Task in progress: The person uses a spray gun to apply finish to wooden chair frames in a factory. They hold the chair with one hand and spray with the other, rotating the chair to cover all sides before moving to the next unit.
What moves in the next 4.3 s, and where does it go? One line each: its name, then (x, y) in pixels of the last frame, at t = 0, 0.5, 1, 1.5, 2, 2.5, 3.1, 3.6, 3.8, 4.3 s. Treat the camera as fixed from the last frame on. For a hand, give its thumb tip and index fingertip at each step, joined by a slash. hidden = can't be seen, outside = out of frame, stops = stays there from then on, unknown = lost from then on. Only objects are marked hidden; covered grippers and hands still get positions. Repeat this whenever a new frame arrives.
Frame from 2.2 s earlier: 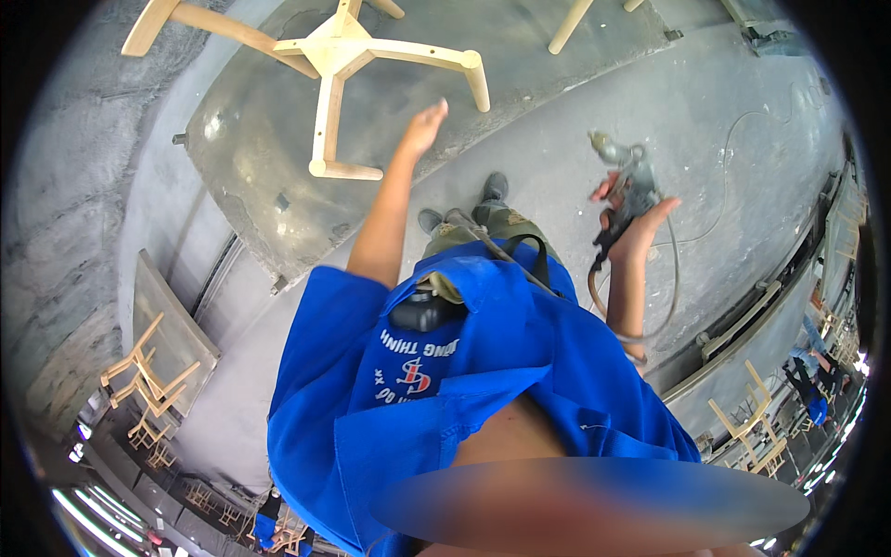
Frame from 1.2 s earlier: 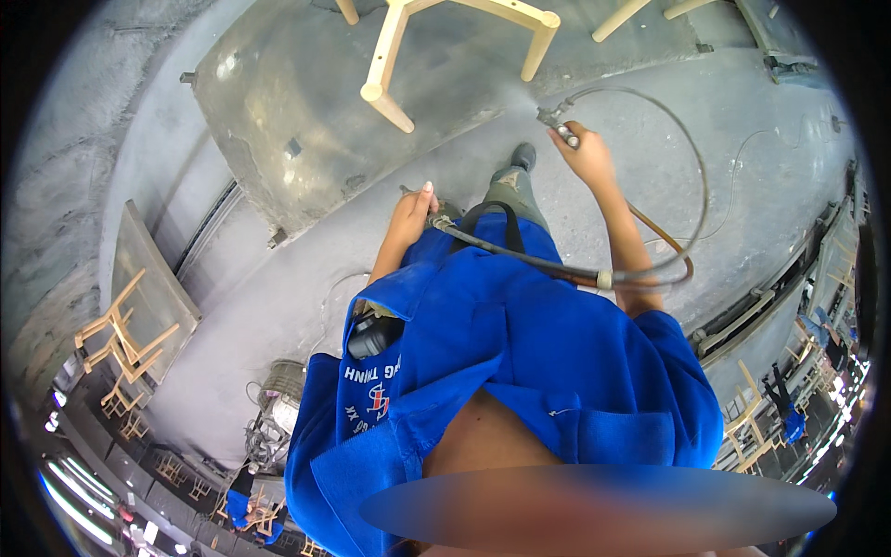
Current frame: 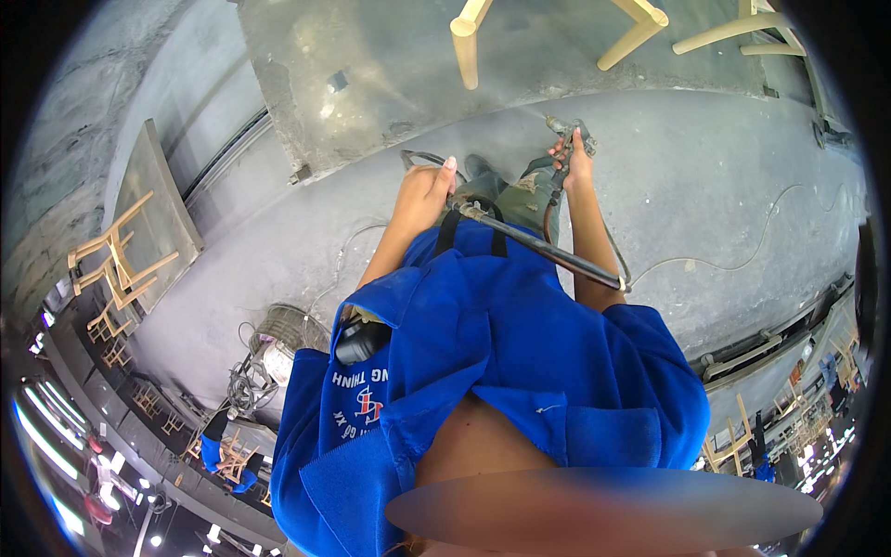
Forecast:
metal spray gun: (574, 136) (609, 95) outside outside hidden outside hidden hidden hidden hidden
grey and brown spray hoses: (606, 278) (660, 293) (712, 170) (641, 91) (776, 174) (746, 99) (825, 142) hidden hidden hidden
left hand: (450, 159)/(447, 191) (449, 125)/(460, 161) (431, 120)/(463, 142) (389, 167)/(427, 175) (499, 73)/(526, 101) (529, 102)/(552, 131) (545, 4)/(552, 55) (382, 37)/(417, 71) (342, 51)/(390, 74) (354, 4)/(417, 35)
right hand: (577, 128)/(561, 139) (635, 79)/(600, 90) unknown

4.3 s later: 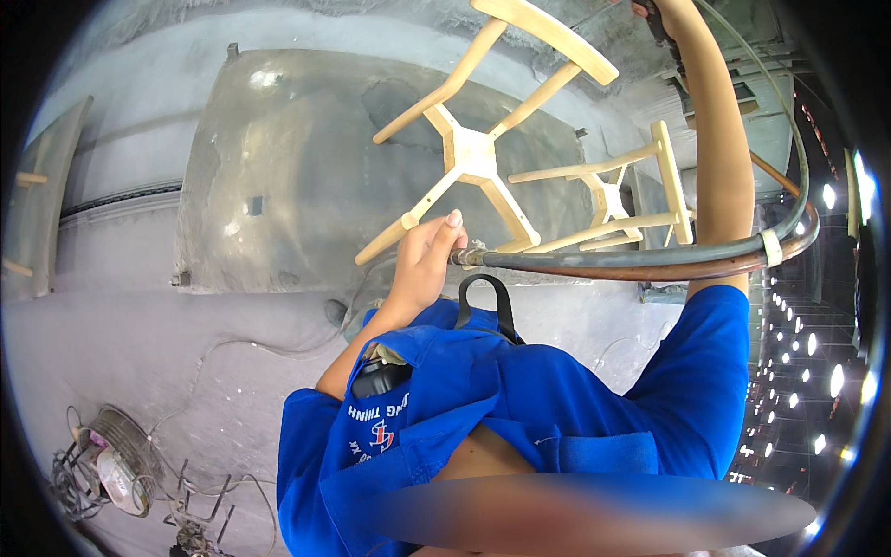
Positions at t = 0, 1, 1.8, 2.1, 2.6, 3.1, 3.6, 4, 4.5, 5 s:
metal spray gun: (654, 17) (629, 204) (601, 368) (591, 360) (635, 301) (652, 235) (612, 271) (610, 243) (605, 189) (605, 192)
light wooden chair frame: (610, 203) (610, 203) (605, 194) (608, 194) (613, 198) (632, 194) (565, 133) (552, 112) (539, 116) (538, 120)
grey and brown spray hoses: (770, 248) (646, 325) (591, 442) (587, 443) (628, 363) (630, 289) (595, 306) (617, 299) (594, 256) (615, 267)
left hand: (455, 214)/(459, 249) (564, 241)/(550, 263) (645, 152)/(673, 151) (650, 150)/(665, 151) (659, 190)/(671, 190) (690, 138)/(709, 134) (584, 162)/(580, 128) (572, 194)/(563, 184) (574, 179)/(566, 174) (575, 182)/(567, 176)
right hand: outside (650, 208)/(622, 199) (617, 382)/(593, 362) (606, 370)/(585, 354) (645, 304)/(635, 298) (661, 240)/(648, 232) (622, 270)/(608, 268) (614, 242)/(607, 237) (605, 188)/(602, 183) (605, 200)/(606, 189)

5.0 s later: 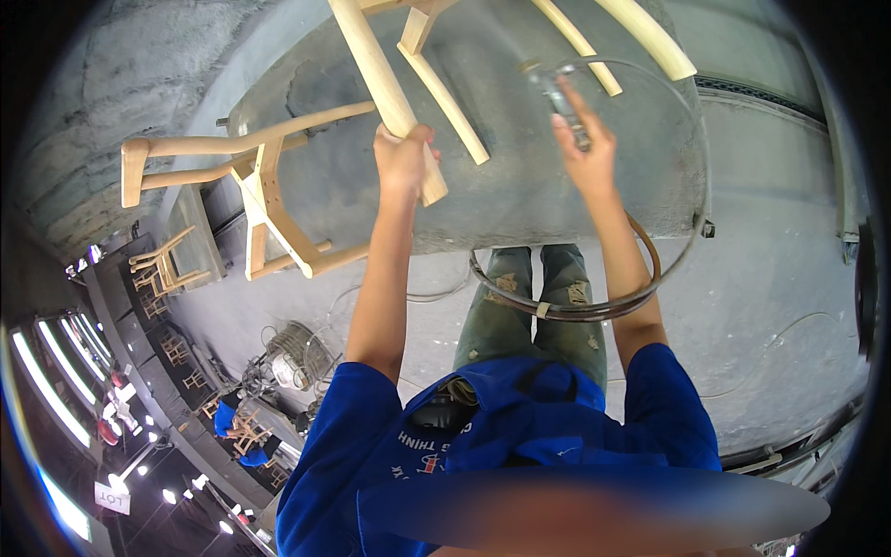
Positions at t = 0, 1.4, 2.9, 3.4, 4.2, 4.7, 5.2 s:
metal spray gun: (557, 95) (545, 182) hidden (780, 475) hidden (750, 261) (653, 243)
light wooden chair frame: (425, 8) (399, 16) (519, 80) (547, 24) (579, 65) stops
grey and brown spray hoses: (542, 309) (535, 393) (586, 478) (637, 520) (696, 474) (699, 411) (663, 390)
left hand: (429, 128)/(415, 123) (473, 208)/(456, 196) (547, 271)/(527, 253) (523, 169)/(480, 147) (581, 282)/(578, 298) (529, 302)/(536, 319) (464, 308)/(481, 320)
right hand: (556, 118)/(564, 85) (559, 206)/(557, 154) unknown

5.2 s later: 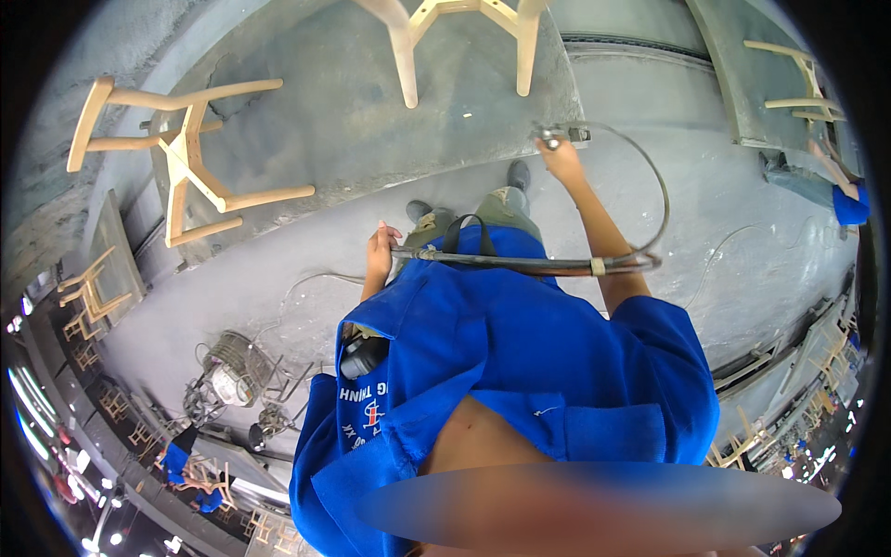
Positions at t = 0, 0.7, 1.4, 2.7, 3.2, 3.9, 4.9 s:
metal spray gun: (548, 136) (650, 222) (512, 116) hidden (594, 341) (577, 286) (644, 330)
light wooden chair frame: (459, 8) (459, 8) (459, 8) (459, 8) (459, 8) (437, 48) (462, 38)
grey and brown spray hoses: (597, 266) (489, 355) (584, 300) outside (439, 460) (493, 418) (531, 436)
left hand: (379, 223)/(398, 238) (384, 153)/(400, 178) (333, 201)/(357, 224) (326, 210)/(357, 247) (300, 85)/(309, 63) (381, 222)/(385, 188) (490, 151)/(489, 129)
right hand: (537, 137)/(546, 141) (612, 225)/(634, 220) (513, 106)/(503, 119) unknown

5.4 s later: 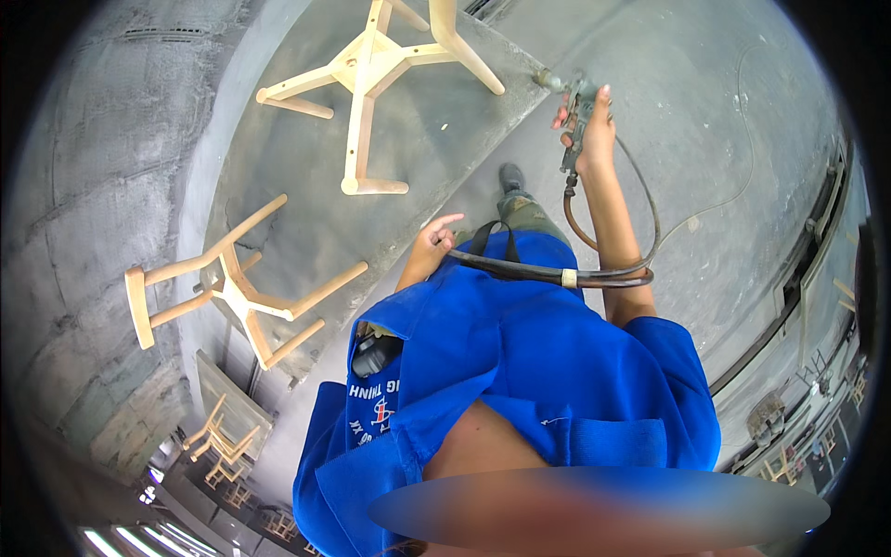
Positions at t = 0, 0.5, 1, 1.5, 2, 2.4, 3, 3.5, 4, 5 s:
metal spray gun: (579, 106) (531, 131) (491, 176) (482, 147) (478, 196) (484, 179) (437, 137) (477, 116) (506, 153) (490, 107)
grey and brown spray hoses: (569, 278) (566, 286) (486, 413) (535, 372) (564, 323) (552, 266) (501, 232) (496, 232) (523, 253) (505, 308)
left hand: (451, 242)/(461, 217) (437, 289)/(422, 250) (415, 326)/(413, 275) (416, 330)/(401, 291) (453, 320)/(434, 278) (444, 300)/(420, 257) (412, 275)/(393, 251) (413, 259)/(397, 237) (426, 249)/(417, 225) (358, 239)/(368, 218)
right hand: (609, 88)/(569, 99) (518, 130)/(530, 134) (477, 191)/(497, 167) (479, 148)/(484, 162) (485, 180)/(470, 195) (485, 162)/(476, 178) (443, 116)/(430, 130) (503, 118)/(472, 112) (536, 149)/(503, 143) (541, 106)/(481, 97)

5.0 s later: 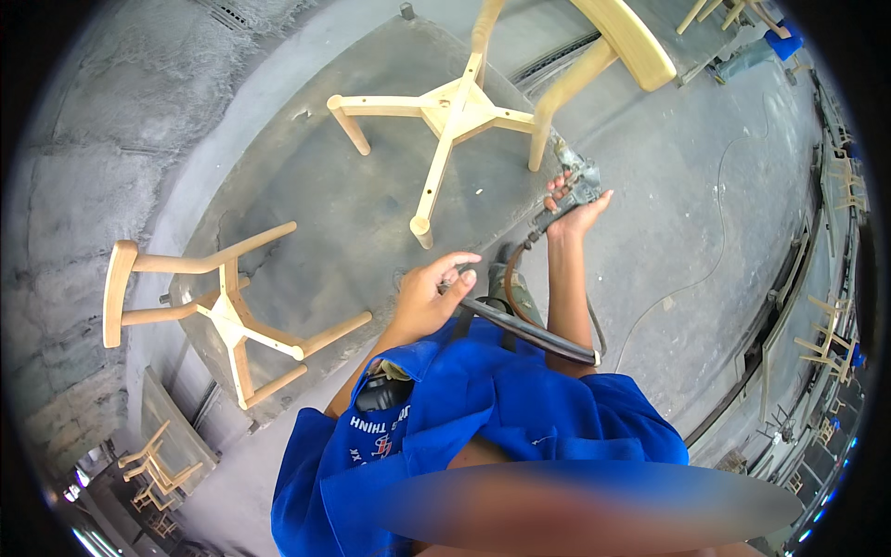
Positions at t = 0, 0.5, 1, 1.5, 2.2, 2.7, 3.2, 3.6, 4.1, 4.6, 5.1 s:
metal spray gun: (575, 184) (655, 128) (602, 140) (608, 251) (610, 215) (652, 185) (606, 178) (590, 162) (545, 95) (606, 159) (622, 234)
light wooden chair frame: (458, 109) (458, 109) (458, 109) (457, 112) (381, 204) (382, 118) (388, 112) stops
grey and brown spray hoses: (588, 356) (685, 262) (650, 244) (661, 356) (648, 308) (671, 300) (653, 280) (664, 258) (653, 214) (697, 277) (686, 347)
left hand: (474, 277)/(475, 259) (592, 242)/(570, 205) (519, 209)/(501, 197) (437, 165)/(430, 191) (394, 268)/(412, 283) (440, 143)/(448, 158) (514, 242)/(513, 272) (488, 218)/(503, 250) (469, 212)/(488, 239) (508, 215)/(520, 246) (504, 234)/(513, 264)
right hand: (614, 192)/(571, 174) (677, 121)/(641, 109) (621, 129)/(596, 136) (630, 235)/(602, 244) (631, 198)/(602, 214) (676, 177)/(642, 184) (621, 164)/(597, 176) (605, 143)/(578, 155) (572, 85)/(537, 94) (628, 149)/(596, 157) (638, 216)/(611, 227)

